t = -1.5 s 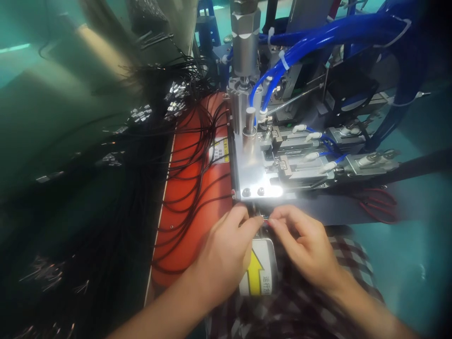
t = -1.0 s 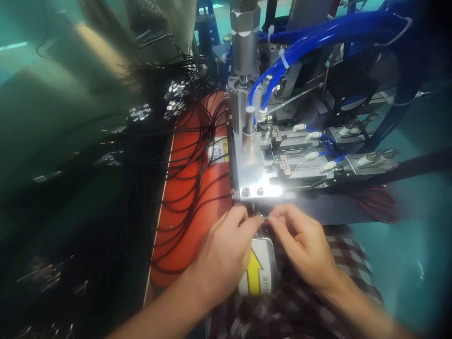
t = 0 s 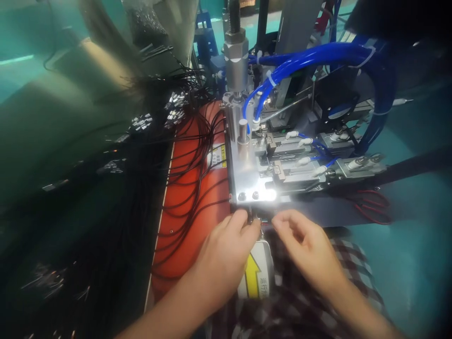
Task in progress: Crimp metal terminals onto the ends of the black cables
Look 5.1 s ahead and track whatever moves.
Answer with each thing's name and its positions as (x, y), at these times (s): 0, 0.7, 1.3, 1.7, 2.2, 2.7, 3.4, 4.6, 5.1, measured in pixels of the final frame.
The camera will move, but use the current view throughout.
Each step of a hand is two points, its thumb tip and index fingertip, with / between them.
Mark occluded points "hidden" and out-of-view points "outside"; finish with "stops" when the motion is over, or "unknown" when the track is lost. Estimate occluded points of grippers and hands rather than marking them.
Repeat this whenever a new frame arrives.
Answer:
black cable with stripped wire ends: (260, 221) (262, 222) (256, 221) (259, 221) (259, 221) (258, 221) (259, 222) (246, 226) (245, 225)
left hand: (243, 236)/(258, 225) (244, 233)/(260, 231) (241, 237)/(257, 232) (242, 236)/(260, 232) (242, 234)/(260, 229) (242, 234)/(252, 233) (241, 237)/(250, 236) (221, 239)/(235, 228) (218, 234)/(236, 224)
right hand: (273, 221)/(271, 229) (271, 220)/(268, 227) (259, 217)/(261, 225) (265, 216)/(265, 226) (263, 214)/(269, 232) (265, 214)/(266, 229) (264, 216)/(266, 229) (262, 216)/(267, 229) (273, 212)/(267, 225)

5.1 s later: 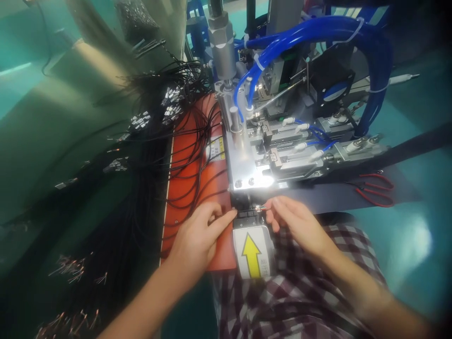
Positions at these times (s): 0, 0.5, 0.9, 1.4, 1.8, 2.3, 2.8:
black cable with stripped wire ends: (244, 212) (237, 212) stops
left hand: (218, 222)/(236, 212) (212, 219)/(225, 216) (211, 216)/(222, 213) (211, 242)/(224, 217) (210, 241)/(222, 217) stops
right hand: (270, 198)/(266, 211) (270, 197)/(265, 214) (262, 203)/(267, 218) (270, 199)/(266, 215) (265, 204)/(264, 216) (266, 202)/(266, 218) (265, 200)/(267, 218)

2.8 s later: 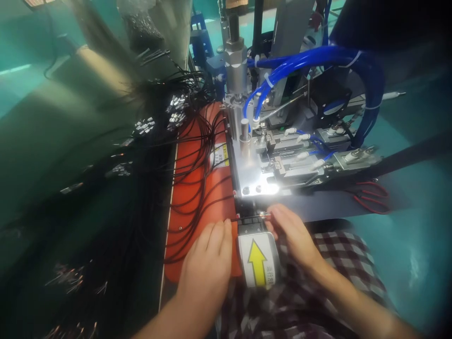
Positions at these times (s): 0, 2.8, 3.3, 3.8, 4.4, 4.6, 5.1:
black cable with stripped wire ends: hidden hidden hidden outside (318, 263) (296, 255) (277, 249)
left hand: (215, 245)/(229, 223) outside unknown

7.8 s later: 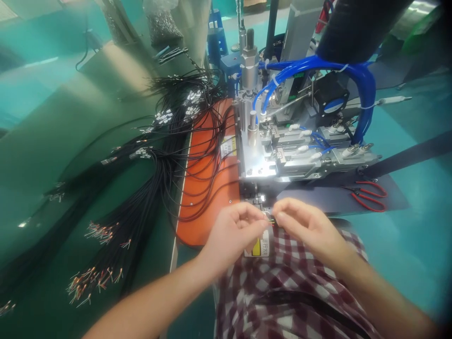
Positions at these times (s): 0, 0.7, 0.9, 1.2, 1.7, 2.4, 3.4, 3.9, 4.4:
black cable with stripped wire ends: (270, 219) (264, 212) (263, 211) (263, 211) (265, 213) (267, 215) (267, 215) (269, 219) (271, 219)
left hand: (270, 221)/(265, 225) (265, 214)/(259, 218) (263, 213)/(259, 216) (264, 212)/(260, 214) (266, 215)/(261, 220) (268, 218)/(264, 225) (268, 216)/(266, 225) (269, 217)/(266, 226) (271, 221)/(266, 230)
right hand: (275, 213)/(276, 223) (263, 216)/(268, 222) (262, 214)/(267, 220) (267, 212)/(269, 221) (270, 209)/(268, 218) (274, 214)/(275, 226) (270, 221)/(272, 230) (275, 223)/(275, 227) (278, 214)/(275, 221)

